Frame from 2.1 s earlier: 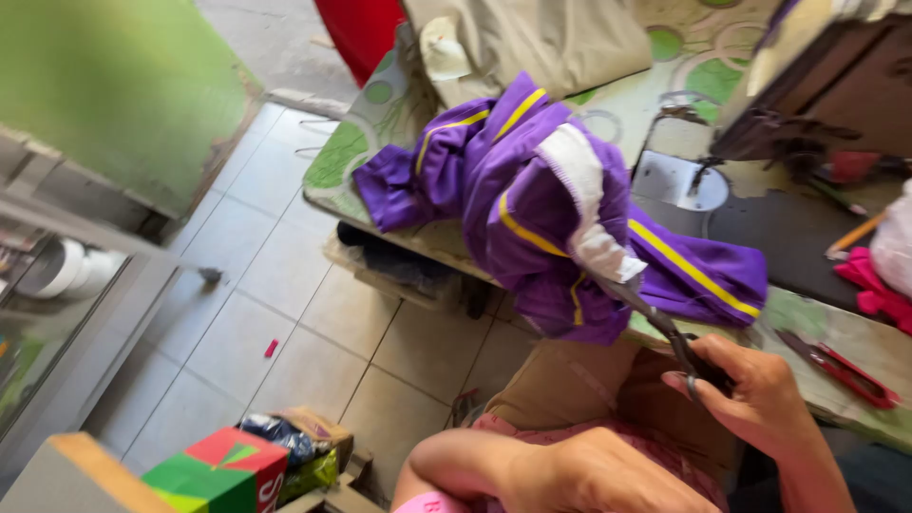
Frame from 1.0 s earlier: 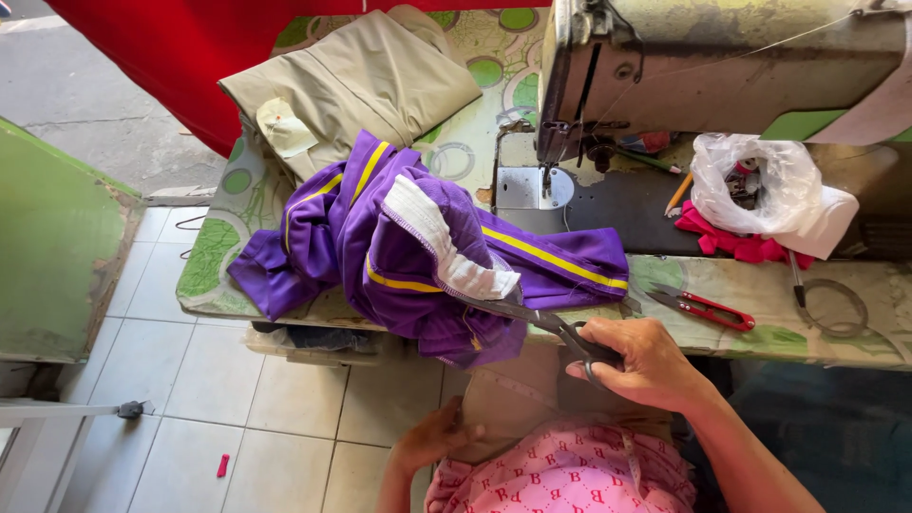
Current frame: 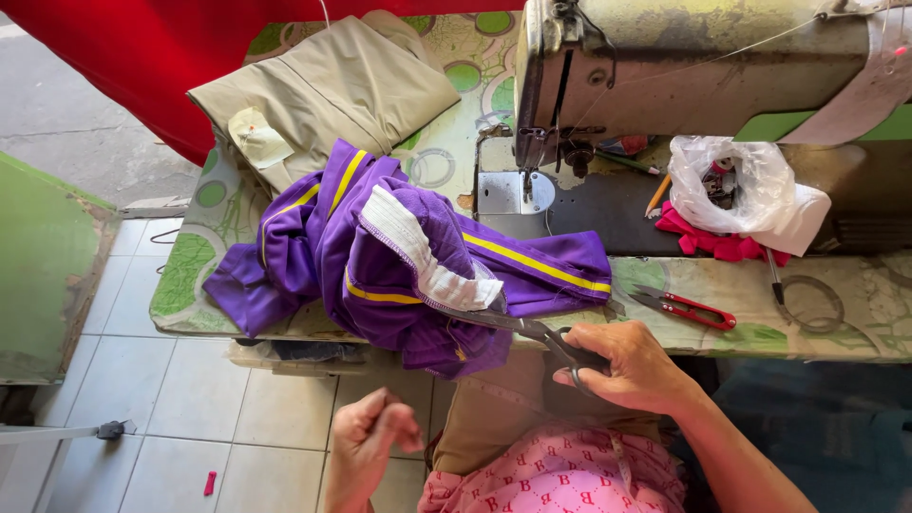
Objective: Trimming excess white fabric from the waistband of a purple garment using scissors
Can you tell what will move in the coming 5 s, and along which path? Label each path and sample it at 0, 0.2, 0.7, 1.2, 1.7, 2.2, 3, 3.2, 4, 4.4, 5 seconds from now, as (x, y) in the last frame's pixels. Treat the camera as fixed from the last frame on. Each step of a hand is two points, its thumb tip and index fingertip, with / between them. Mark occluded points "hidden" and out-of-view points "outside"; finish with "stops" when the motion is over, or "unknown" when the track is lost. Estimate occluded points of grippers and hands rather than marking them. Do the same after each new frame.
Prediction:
large dark scissors: (530, 328) (530, 332) (531, 331) (546, 339) (556, 345) (556, 348) (544, 348) (547, 351) (555, 357) (548, 362) (557, 354)
left hand: (403, 406)/(413, 431) (415, 392)/(400, 395) (397, 398)/(394, 398) (415, 349)/(402, 329) (454, 331)/(441, 310) (460, 331)/(443, 318) (464, 342)/(439, 318) (472, 346)/(441, 323) (466, 344)/(443, 323) (467, 349)/(440, 326) (448, 324)/(437, 316)
right hand: (558, 373)/(586, 362) (557, 375)/(588, 366) (558, 374)/(582, 364) (574, 389)/(583, 380) (573, 389)/(590, 383) (569, 391)/(603, 400) (557, 397)/(585, 392) (565, 393)/(602, 393) (570, 401)/(603, 406) (563, 418)/(575, 401) (576, 386)/(597, 393)

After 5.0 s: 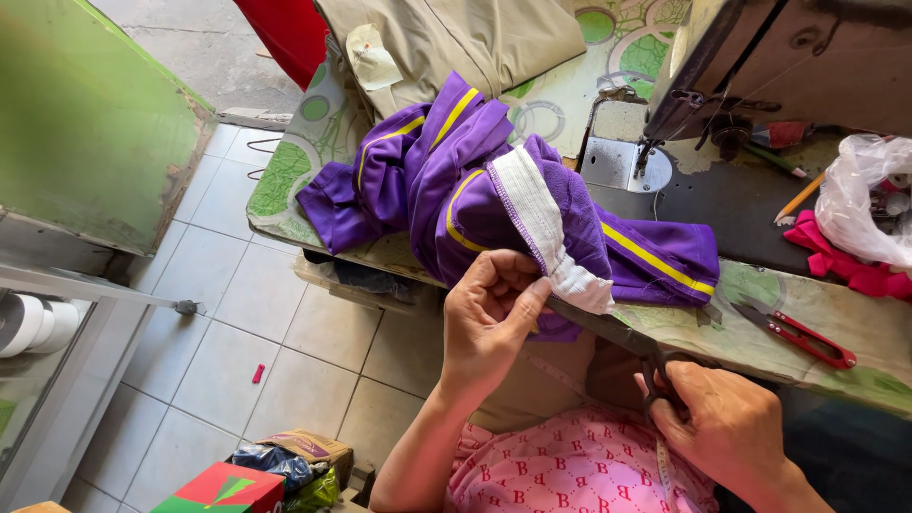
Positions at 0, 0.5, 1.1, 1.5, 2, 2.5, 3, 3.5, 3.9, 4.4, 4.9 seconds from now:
left hand: (547, 285)/(536, 273) (552, 285)/(535, 270) (559, 305)/(542, 277) (558, 307)/(538, 276) (559, 309)/(546, 293) (569, 308)/(557, 292) (565, 318)/(544, 288) (560, 292)/(554, 282) (566, 293)/(554, 285) (557, 291)/(551, 280) (555, 302)/(540, 282)
right hand: (652, 381)/(675, 394) (655, 387)/(687, 404) (664, 403)/(682, 400) (646, 408)/(676, 405) (650, 405)/(679, 405) (637, 410)/(669, 410) (649, 412)/(669, 400) (657, 408)/(684, 409) (654, 403)/(691, 413) (652, 399)/(688, 407) (644, 406)/(682, 405)

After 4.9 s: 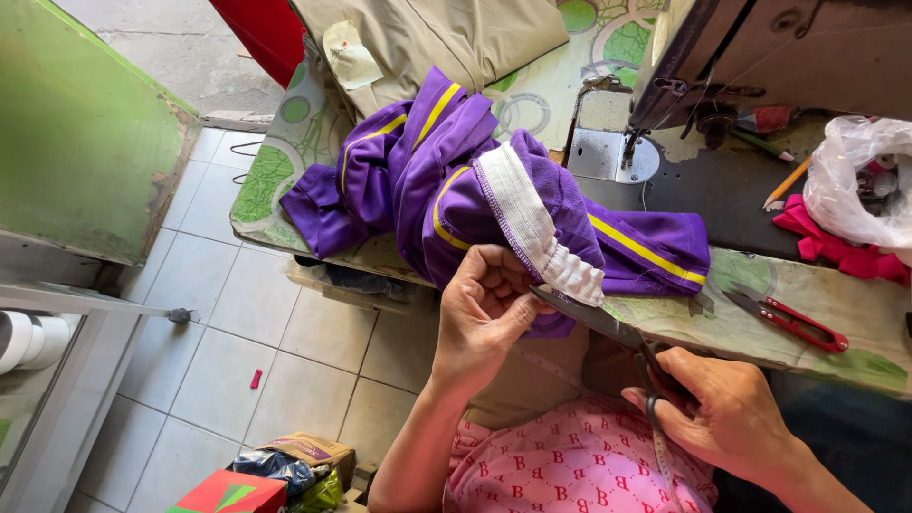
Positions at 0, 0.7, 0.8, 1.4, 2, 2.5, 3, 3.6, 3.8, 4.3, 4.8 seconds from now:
left hand: (540, 295)/(524, 275) (544, 306)/(527, 279) (544, 305)/(527, 279) (553, 300)/(539, 287) (541, 293)/(529, 285) (533, 257)/(531, 250) (542, 271)/(528, 254) (541, 280)/(528, 253) (536, 282)/(521, 258) (533, 286)/(494, 227) (515, 285)/(520, 288)
right hand: (634, 394)/(672, 392) (642, 404)/(672, 400) (649, 403)/(669, 396) (627, 403)/(664, 400) (641, 387)/(677, 391) (635, 381)/(671, 381) (639, 378)/(679, 384) (641, 385)/(687, 390) (648, 387)/(694, 394) (638, 376)/(691, 388) (643, 377)/(687, 386)

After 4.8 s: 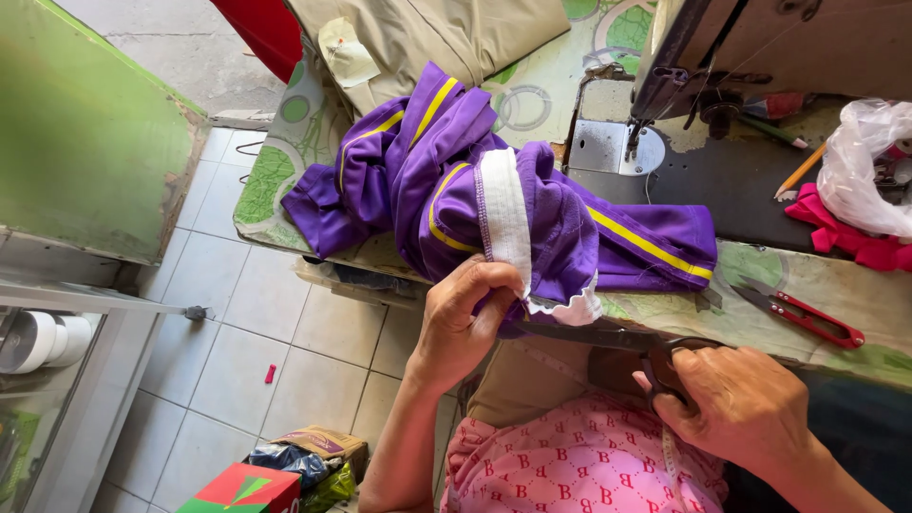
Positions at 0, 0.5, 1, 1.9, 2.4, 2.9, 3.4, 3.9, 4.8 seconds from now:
large dark scissors: (638, 342) (644, 340) (642, 367) (591, 258) (617, 243) (601, 298) (593, 327) (583, 323) (601, 313)
purple garment with yellow stripes and white waistband: (484, 194) (485, 193) (484, 198) (481, 206) (485, 204) (483, 205) (478, 209) (475, 212) (480, 216)
left hand: (512, 284)/(517, 288) (524, 293)/(538, 274) (532, 309)/(520, 292) (551, 323)/(525, 285) (552, 322)/(520, 279) (533, 325)/(552, 322) (536, 330)/(525, 309) (528, 330)/(511, 300) (539, 351)/(530, 330)
right hand: (647, 375)/(693, 384) (652, 374)/(697, 381) (679, 407)/(696, 391) (562, 312)/(580, 313) (580, 305)/(600, 301) (584, 340)/(599, 336) (571, 365)/(589, 358) (563, 366)/(578, 356) (580, 362)/(592, 352)

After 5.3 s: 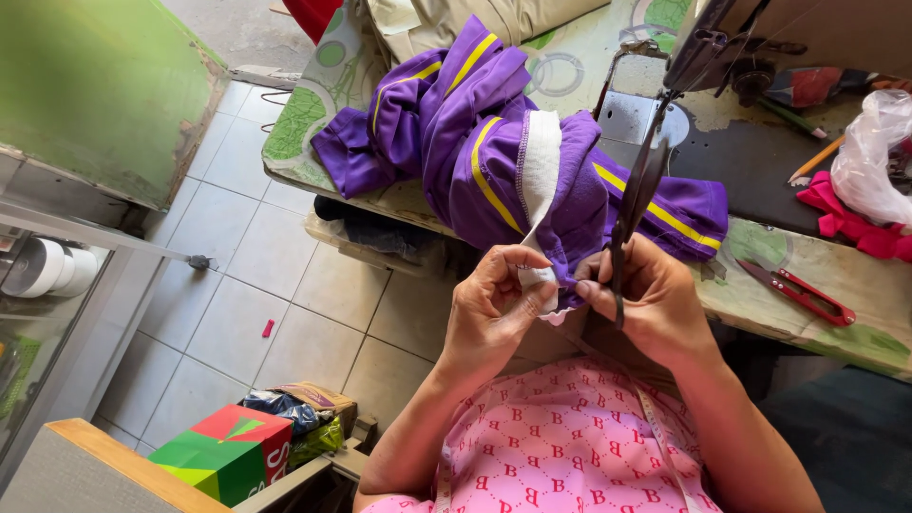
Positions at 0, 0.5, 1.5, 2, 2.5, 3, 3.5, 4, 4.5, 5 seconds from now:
large dark scissors: (627, 217) (634, 340) (621, 377) (617, 371) (612, 369) (611, 369) (614, 365) stops
left hand: (554, 287)/(553, 269) (553, 293)/(552, 275) (555, 294)/(547, 271) (553, 290)/(537, 254) (560, 301)/(545, 264) (563, 304)/(547, 266) (559, 291)/(554, 245) (562, 283)/(566, 272) (564, 281)/(554, 253) (568, 287)/(557, 259)
right hand: (573, 288)/(596, 278) (607, 403)/(636, 389) (624, 444)/(661, 435) (618, 437)/(647, 433) (612, 429)/(637, 428) (602, 430)/(632, 430) (602, 411)/(637, 422) (634, 432)/(651, 432) (618, 424)/(648, 429) (625, 427)/(648, 425)

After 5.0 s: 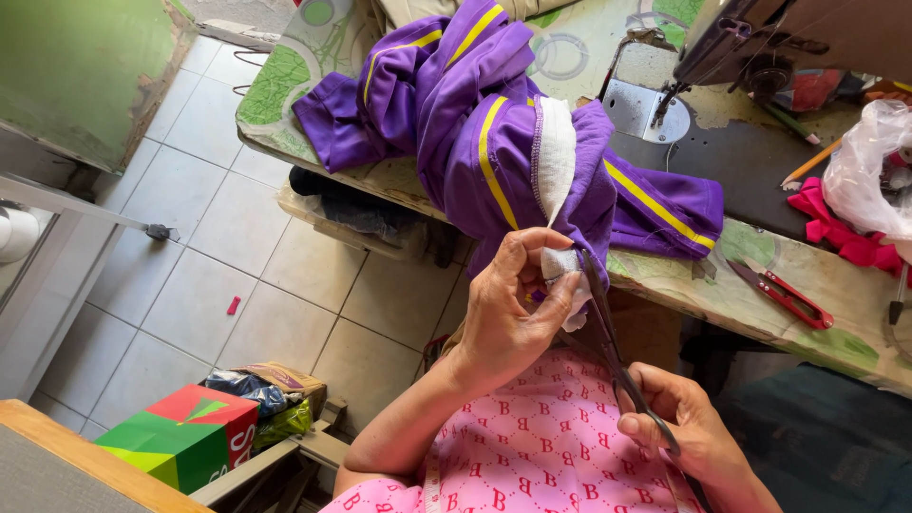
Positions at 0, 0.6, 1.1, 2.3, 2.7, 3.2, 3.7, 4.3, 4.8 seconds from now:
large dark scissors: (613, 356) (611, 354) (605, 352) (614, 363) (609, 360) (608, 355) (604, 351) (617, 369) (693, 269)
left hand: (575, 280)/(566, 249) (576, 286)/(565, 257) (575, 287)/(557, 249) (569, 265)/(542, 224) (573, 285)/(537, 232) (574, 290)/(540, 234) (575, 288)/(542, 235) (567, 292)/(539, 224) (598, 304)/(610, 285)
right hand: (617, 422)/(637, 420) (602, 412)/(638, 414) (590, 407)/(630, 405) (605, 427)/(642, 423) (603, 423)/(640, 416) (596, 418)/(635, 411) (586, 397)/(628, 400) (621, 434)/(644, 419) (628, 351)/(652, 333)

